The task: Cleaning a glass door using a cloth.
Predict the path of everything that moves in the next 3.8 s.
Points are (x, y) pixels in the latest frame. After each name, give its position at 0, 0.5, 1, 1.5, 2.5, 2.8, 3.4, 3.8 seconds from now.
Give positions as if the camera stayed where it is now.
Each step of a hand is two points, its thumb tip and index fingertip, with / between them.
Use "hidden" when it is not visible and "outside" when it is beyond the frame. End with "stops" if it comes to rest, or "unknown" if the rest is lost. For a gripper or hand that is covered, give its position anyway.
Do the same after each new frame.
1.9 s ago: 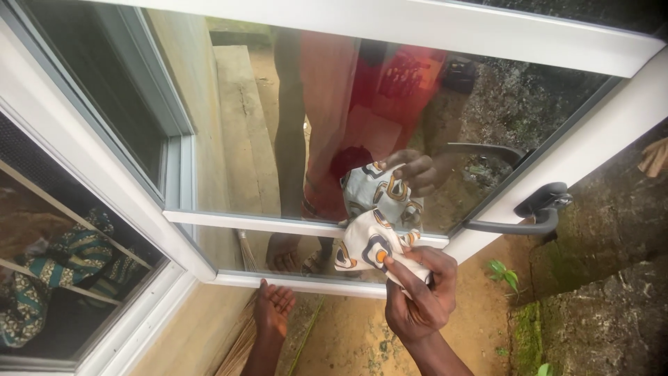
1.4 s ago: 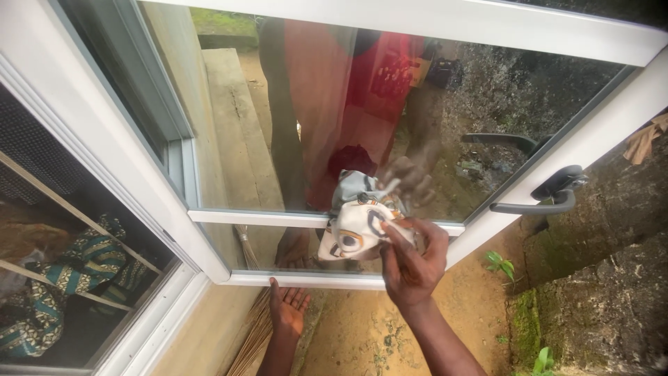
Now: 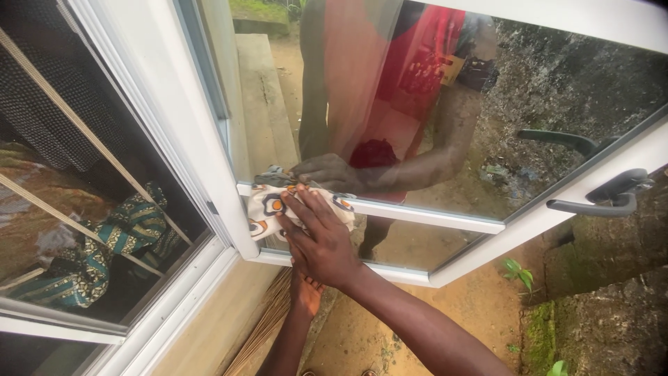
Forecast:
white patterned cloth: (292, 212) (277, 213) (351, 225) (414, 234) (486, 236) (530, 216) (485, 244) (459, 258)
left hand: (292, 259)/(308, 255) (297, 264)/(310, 259) (289, 261)/(310, 264) (288, 264)/(308, 268) (285, 259)/(302, 265) (286, 257)/(304, 266) stops
right hand: (288, 236)/(279, 214) (277, 241)/(260, 216) (352, 243)/(341, 223) (421, 250)/(406, 231) (512, 245)/(536, 239) (569, 225)/(600, 225) (510, 255)/(530, 254) (477, 270)/(492, 271)

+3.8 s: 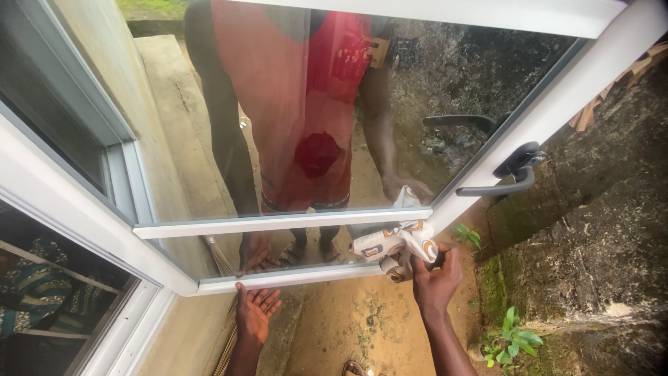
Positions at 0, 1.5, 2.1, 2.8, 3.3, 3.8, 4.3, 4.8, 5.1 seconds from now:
white patterned cloth: (400, 244) (269, 264) (270, 263) (199, 261) (201, 276) (229, 283) (269, 284) (303, 283) (323, 283)
left hand: (237, 286)/(262, 285) (258, 286)/(271, 277) (264, 271)/(265, 260) (189, 270)/(190, 257) (189, 284)/(193, 273) (214, 287)/(226, 281) (258, 289)/(270, 283) (299, 289)/(303, 284) (316, 288)/(318, 284)
right hand: (417, 253)/(431, 250) (283, 270)/(276, 254) (297, 296)/(285, 265) (222, 309)/(192, 286) (219, 321)/(193, 297) (248, 322)/(225, 298) (291, 316)/(279, 292) (322, 314)/(319, 291) (338, 307)/(341, 289)

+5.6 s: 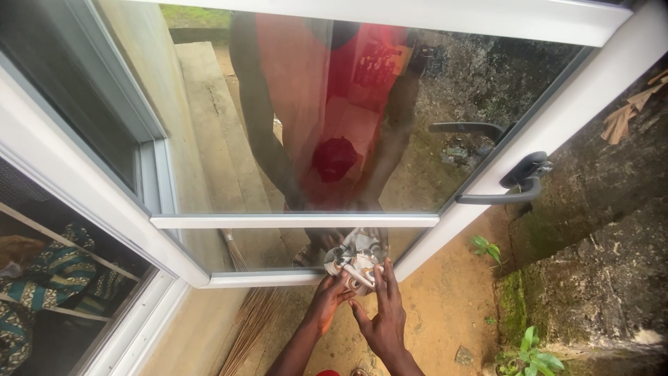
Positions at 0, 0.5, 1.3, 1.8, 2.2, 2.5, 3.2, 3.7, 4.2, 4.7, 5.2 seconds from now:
white patterned cloth: (355, 269) (378, 264) (328, 258) (393, 261) (387, 250) (388, 249) (410, 250) (458, 240) (423, 251) (400, 266) (386, 275)
left hand: (342, 272)/(351, 269) (351, 273)/(360, 270) (288, 278)/(298, 281) (289, 274)/(295, 273) (284, 275)/(292, 275) (285, 272)/(294, 274) (286, 272)/(296, 274) (289, 271)/(298, 273) (290, 270)/(299, 272) (289, 270)/(299, 273) (278, 272)/(291, 273)
right hand: (353, 302)/(378, 264) (395, 268)/(406, 258) (348, 261)/(353, 250) (408, 265)/(426, 247) (370, 264)/(418, 238) (375, 258)/(407, 235) (391, 273)/(415, 248) (428, 247)/(465, 239) (427, 256)/(451, 249) (406, 268)/(429, 264) (398, 270)/(420, 275)

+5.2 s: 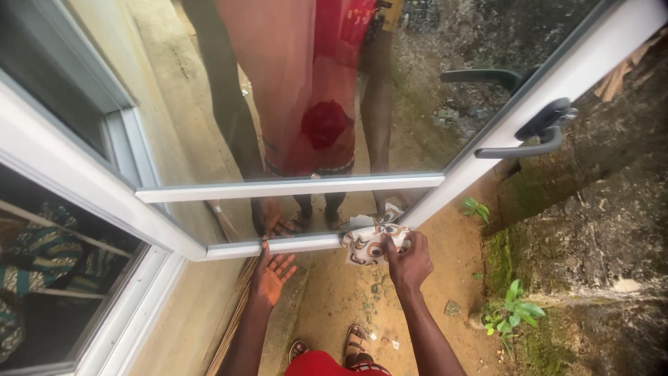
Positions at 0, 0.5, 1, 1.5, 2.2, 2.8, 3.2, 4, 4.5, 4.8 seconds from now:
white patterned cloth: (373, 242) (335, 254) (302, 267) (284, 268) (259, 277) (231, 269) (227, 271) (211, 246) (196, 233) (181, 229)
left hand: (263, 247)/(277, 246) (258, 248)/(272, 250) (262, 249)/(279, 246) (260, 259)/(266, 253) (234, 259)/(240, 259) (219, 252)/(224, 253) (212, 251)/(215, 253) (194, 230)/(197, 236) (177, 228)/(177, 228) (161, 240)/(138, 229)
right hand: (384, 237)/(406, 240) (342, 254)/(353, 236) (306, 263)/(312, 247) (286, 266)/(291, 248) (246, 263)/(257, 252) (236, 280)/(226, 266) (237, 284)/(224, 276) (214, 299)/(203, 279) (204, 299)/(189, 269) (197, 287)/(181, 250)

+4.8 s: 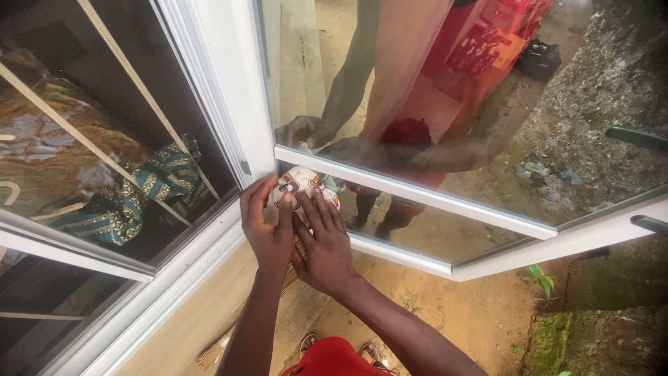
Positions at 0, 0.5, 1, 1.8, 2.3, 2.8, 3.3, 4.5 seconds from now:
white patterned cloth: (303, 191) (305, 200) (316, 220) (350, 210) (336, 211) (338, 222) (340, 235) (368, 236)
left hand: (288, 195)/(274, 178) (292, 217)/(283, 203) (304, 227)/(299, 218) (330, 222)/(330, 203) (300, 230)/(309, 231) (314, 230)/(330, 217) (313, 232)/(326, 227) (326, 222)/(340, 217)
right hand: (294, 246)/(294, 209) (300, 247)/(299, 214) (316, 261)/(312, 226) (338, 247)/(339, 218) (331, 246)/(324, 218) (319, 265)/(318, 239) (347, 263)/(345, 239) (353, 274)/(359, 233)

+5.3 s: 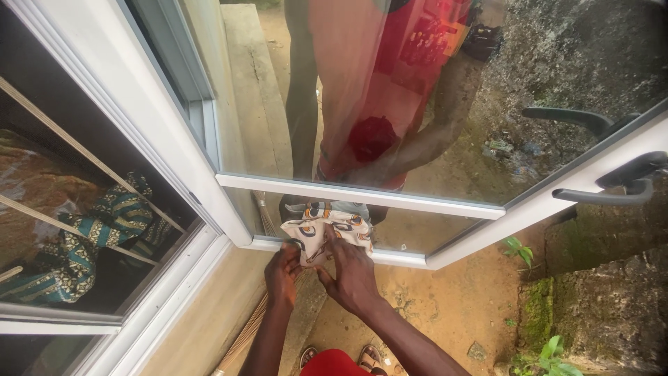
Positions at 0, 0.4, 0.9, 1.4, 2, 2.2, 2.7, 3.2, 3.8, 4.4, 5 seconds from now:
white patterned cloth: (326, 236) (327, 235) (356, 234) (384, 233) (384, 236) (370, 234) (315, 234) (298, 245) (306, 248) (351, 246) (408, 249)
left hand: (282, 246)/(295, 247) (297, 247)/(307, 247) (297, 244)/(309, 243) (297, 242)/(303, 243) (296, 241)/(304, 242) (296, 242)/(305, 244) (298, 248)/(307, 245) (298, 238)/(307, 231) (299, 245)/(307, 239) (294, 241)/(307, 244) (294, 242)/(303, 245)
right hand: (319, 271)/(331, 222) (322, 269)/(337, 219) (347, 263)/(367, 220) (368, 253)/(398, 226) (379, 242)/(407, 231) (366, 243)/(393, 226) (322, 249)/(336, 219) (314, 261)/(316, 223) (323, 263)/(327, 230) (350, 263)/(372, 232) (395, 255)/(440, 235)

